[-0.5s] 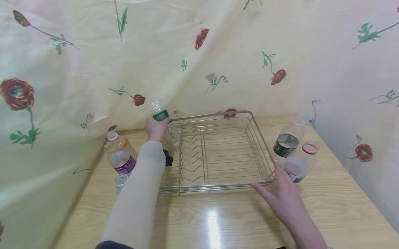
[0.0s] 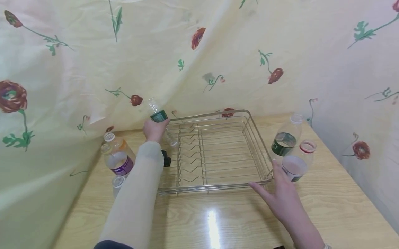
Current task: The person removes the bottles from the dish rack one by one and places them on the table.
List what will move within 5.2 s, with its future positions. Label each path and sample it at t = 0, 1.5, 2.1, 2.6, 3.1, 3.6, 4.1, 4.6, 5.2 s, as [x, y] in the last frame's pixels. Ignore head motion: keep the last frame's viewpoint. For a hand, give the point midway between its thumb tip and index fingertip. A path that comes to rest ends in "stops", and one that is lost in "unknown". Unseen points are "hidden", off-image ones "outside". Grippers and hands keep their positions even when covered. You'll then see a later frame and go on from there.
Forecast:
clear plastic bottle with dark green label: [161, 120] [165, 104] [165, 107] [167, 112] [172, 118] [179, 124] [187, 131] [193, 137] [198, 144]
left hand: [170, 120] [173, 107] [174, 112] [176, 116] [179, 122] [185, 127] [193, 134] [197, 140] [202, 146]

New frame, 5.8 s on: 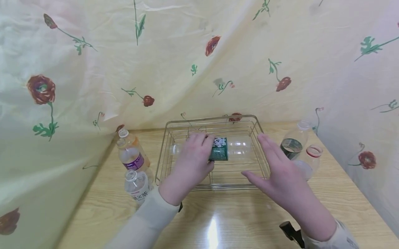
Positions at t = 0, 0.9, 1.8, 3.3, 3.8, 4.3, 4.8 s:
clear plastic bottle with dark green label: [216, 149] [230, 163] [237, 163] [266, 150] [283, 158] [292, 172] [288, 184]
left hand: [219, 150] [230, 161] [235, 166] [200, 187] stops
right hand: [257, 153] [246, 162] [253, 166] [278, 156] [286, 168] [291, 184] [284, 191]

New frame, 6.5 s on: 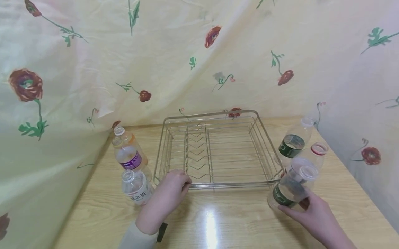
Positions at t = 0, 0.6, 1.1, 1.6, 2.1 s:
right hand: [289, 194] [303, 191] [315, 186] [325, 181] unknown

